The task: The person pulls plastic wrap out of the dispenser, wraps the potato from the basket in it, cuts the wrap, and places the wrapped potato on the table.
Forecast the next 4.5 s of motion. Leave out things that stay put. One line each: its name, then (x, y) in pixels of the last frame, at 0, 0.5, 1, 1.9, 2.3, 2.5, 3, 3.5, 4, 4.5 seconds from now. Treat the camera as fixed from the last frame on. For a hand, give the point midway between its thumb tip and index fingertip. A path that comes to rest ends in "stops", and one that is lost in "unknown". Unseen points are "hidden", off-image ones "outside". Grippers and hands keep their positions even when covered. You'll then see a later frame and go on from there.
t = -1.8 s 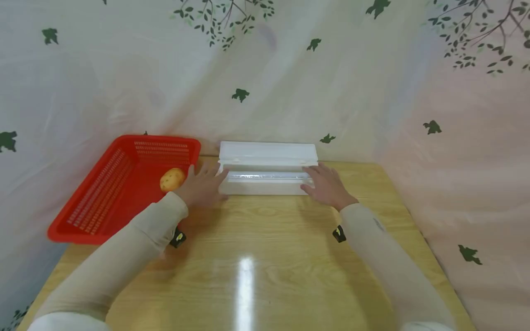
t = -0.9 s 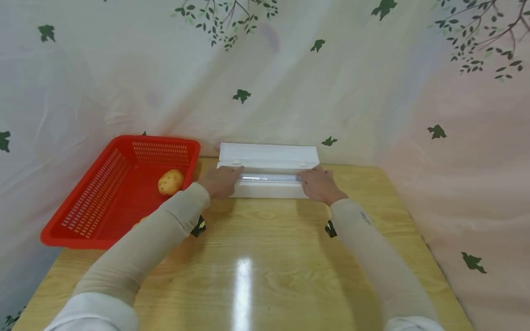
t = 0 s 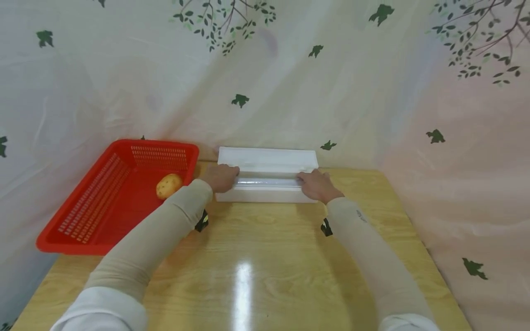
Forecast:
clear plastic wrap: (267, 182) (267, 182) (268, 181) (270, 178) (271, 178) (271, 177) (271, 176) (271, 174) stops
left hand: (234, 180) (233, 178) (233, 176) (230, 177) (229, 179) (226, 177) (225, 171) (226, 168) (228, 166) (227, 162)
right hand: (299, 179) (300, 181) (301, 183) (313, 177) (315, 175) (315, 174) (317, 173) (319, 170) (319, 167) (323, 165)

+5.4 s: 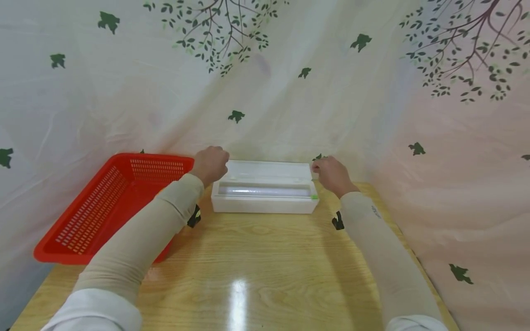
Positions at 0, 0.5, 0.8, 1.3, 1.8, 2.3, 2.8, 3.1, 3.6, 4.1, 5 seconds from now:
clear plastic wrap: (268, 177) (269, 175) (269, 174) (270, 174) (269, 172) (270, 170) (270, 169) (270, 169) (270, 167) stops
left hand: (225, 165) (225, 162) (225, 160) (225, 158) (224, 153) (223, 150) (222, 147) (222, 145) (221, 141) (220, 138) (220, 130)
right hand: (316, 171) (319, 167) (319, 165) (320, 162) (323, 159) (325, 155) (326, 153) (328, 151) (329, 149) (331, 147) (336, 141)

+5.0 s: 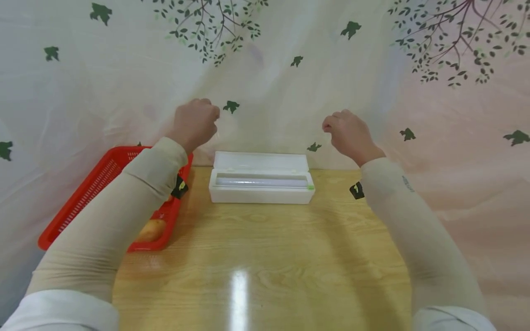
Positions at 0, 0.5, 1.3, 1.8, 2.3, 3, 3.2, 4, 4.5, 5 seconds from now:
clear plastic wrap: (267, 153) (267, 149) (268, 143) (268, 141) (268, 148) (264, 183) (264, 196) (262, 227) (259, 231) (260, 233)
left hand: (214, 120) (212, 114) (214, 104) (213, 98) (211, 110) (195, 177) (197, 204) (204, 273) (204, 282) (206, 289)
right hand: (328, 129) (327, 121) (329, 112) (331, 106) (336, 121) (338, 188) (336, 214) (316, 271) (316, 282) (310, 293)

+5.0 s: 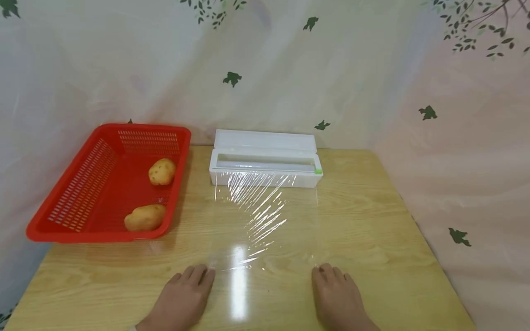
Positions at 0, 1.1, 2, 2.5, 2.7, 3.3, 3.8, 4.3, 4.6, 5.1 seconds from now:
oblong potato: (145, 218) (145, 218) (149, 214) (139, 196) (140, 192) (148, 184) (160, 189) (178, 190) (188, 193) (201, 201)
left hand: (211, 279) (156, 211) (158, 212) (147, 197) (146, 192) (154, 185) (163, 189) (180, 191) (190, 192) (202, 201)
right hand: (316, 281) (332, 268) (331, 260) (329, 259) (328, 259) (328, 259) (325, 260) (324, 261) stops

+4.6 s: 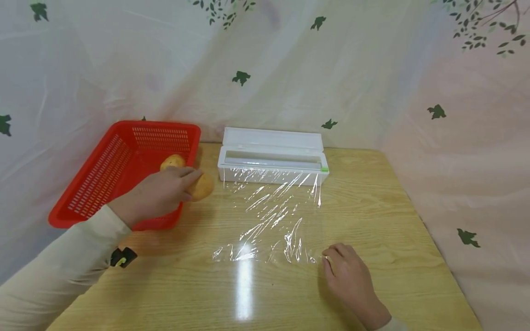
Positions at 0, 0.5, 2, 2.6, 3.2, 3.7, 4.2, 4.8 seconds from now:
oblong potato: (196, 188) (208, 195) (238, 216) (248, 223) (259, 228) (265, 233) (274, 233) (274, 238)
left hand: (198, 187) (210, 195) (240, 216) (250, 223) (261, 228) (268, 233) (279, 232) (280, 235)
right hand: (325, 257) (324, 257) (318, 258) (317, 258) (319, 260) (317, 262) (308, 262) (296, 265)

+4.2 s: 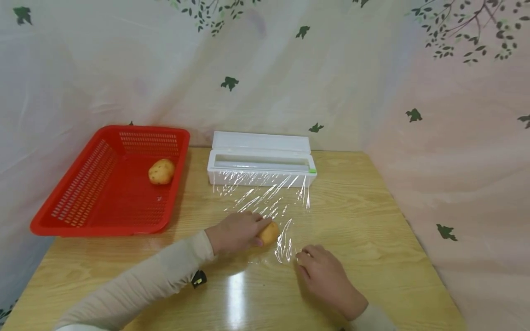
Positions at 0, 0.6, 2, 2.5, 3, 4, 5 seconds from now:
clear plastic wrap: (260, 213) (261, 214) (261, 213) (262, 211) (262, 210) (260, 203) (259, 196)
oblong potato: (264, 234) (265, 239) (262, 237) (262, 237) (262, 237) (264, 232) (259, 222)
left hand: (269, 233) (270, 236) (224, 254) (229, 247) (248, 244) (267, 229) (268, 216)
right hand: (298, 261) (286, 264) (284, 261) (285, 253) (284, 253) (287, 234) (264, 225)

